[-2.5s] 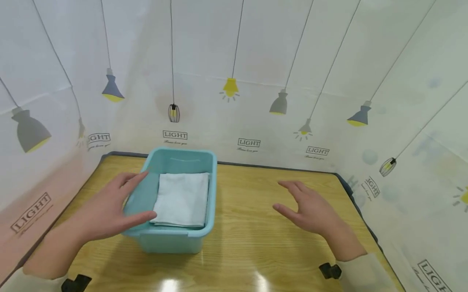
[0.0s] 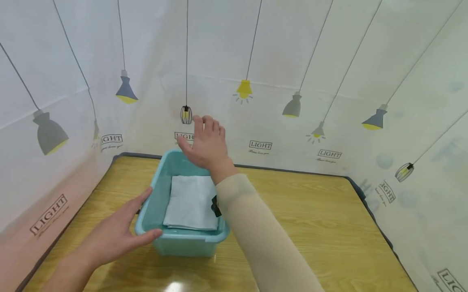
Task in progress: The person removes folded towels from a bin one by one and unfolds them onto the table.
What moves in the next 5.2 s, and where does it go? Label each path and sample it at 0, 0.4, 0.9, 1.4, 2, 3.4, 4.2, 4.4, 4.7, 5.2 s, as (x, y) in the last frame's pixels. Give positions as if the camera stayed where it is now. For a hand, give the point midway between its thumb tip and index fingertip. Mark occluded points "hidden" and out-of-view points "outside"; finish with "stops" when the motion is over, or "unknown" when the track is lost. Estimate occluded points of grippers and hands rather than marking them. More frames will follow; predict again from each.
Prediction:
white towel: (192, 203) (192, 203) (192, 203) (192, 203) (191, 207) (190, 206) (192, 189) (193, 183) (195, 176) (200, 159)
right hand: (190, 129) (181, 143) (179, 168) (183, 180) (184, 187) (187, 178) (187, 164) (186, 160) (186, 153) (192, 136)

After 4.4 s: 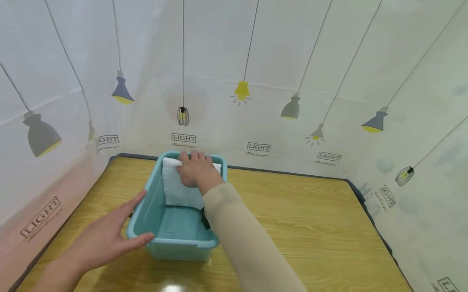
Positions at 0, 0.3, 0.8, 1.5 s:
white towel: (189, 185) (192, 178) (198, 162) (222, 149)
right hand: (182, 161) (182, 155) (188, 138) (216, 122)

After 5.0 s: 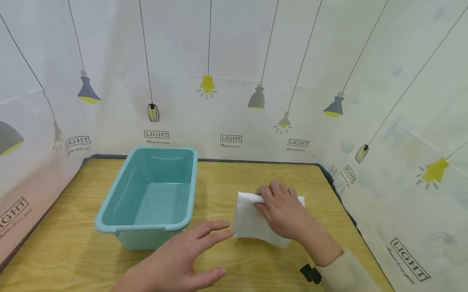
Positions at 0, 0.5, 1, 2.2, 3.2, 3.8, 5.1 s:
white towel: (266, 219) (257, 224) (250, 219) stops
left hand: (231, 245) (232, 250) (235, 248) (231, 242) (232, 237) (232, 238) (237, 231)
right hand: (257, 198) (247, 198) (239, 194) (239, 195) (274, 227) (270, 228) (262, 192)

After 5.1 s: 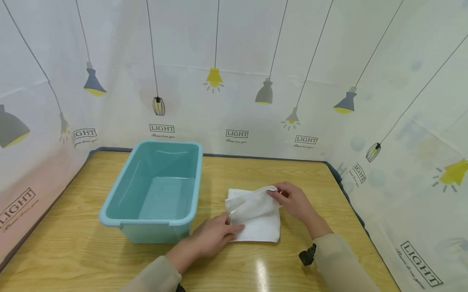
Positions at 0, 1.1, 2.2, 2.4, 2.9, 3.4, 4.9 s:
left hand: (241, 229) (240, 245) (240, 245) (239, 246) (239, 252) (240, 252) (226, 232)
right hand: (267, 190) (258, 173) (264, 171) (265, 170) (263, 172) (254, 182) (246, 207)

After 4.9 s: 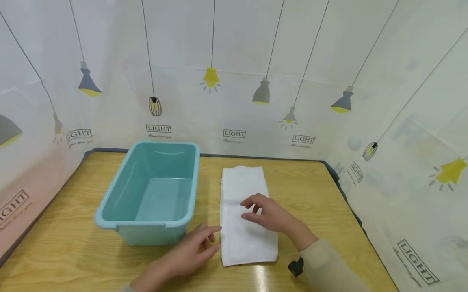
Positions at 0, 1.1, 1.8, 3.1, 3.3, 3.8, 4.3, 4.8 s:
white towel: (247, 215) (247, 213) (248, 213) (263, 214) (266, 214) (272, 216) stops
left hand: (223, 233) (222, 234) (233, 233) (234, 235) (234, 235) (234, 235) (234, 237) (234, 240)
right hand: (244, 207) (232, 244) (254, 212) (312, 217) (321, 225) (328, 245) (327, 237) (317, 251)

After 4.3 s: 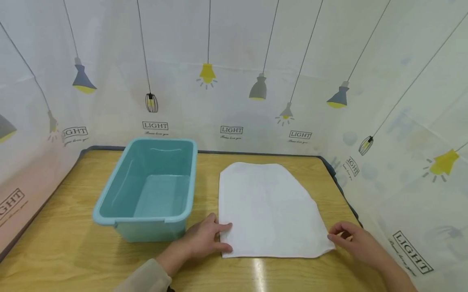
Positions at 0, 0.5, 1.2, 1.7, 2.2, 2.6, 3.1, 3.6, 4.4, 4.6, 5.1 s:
right hand: (324, 230) (315, 244) (307, 202) (293, 174) (286, 174) (275, 183) (282, 176) (276, 178) (295, 171) (295, 174) (289, 167)

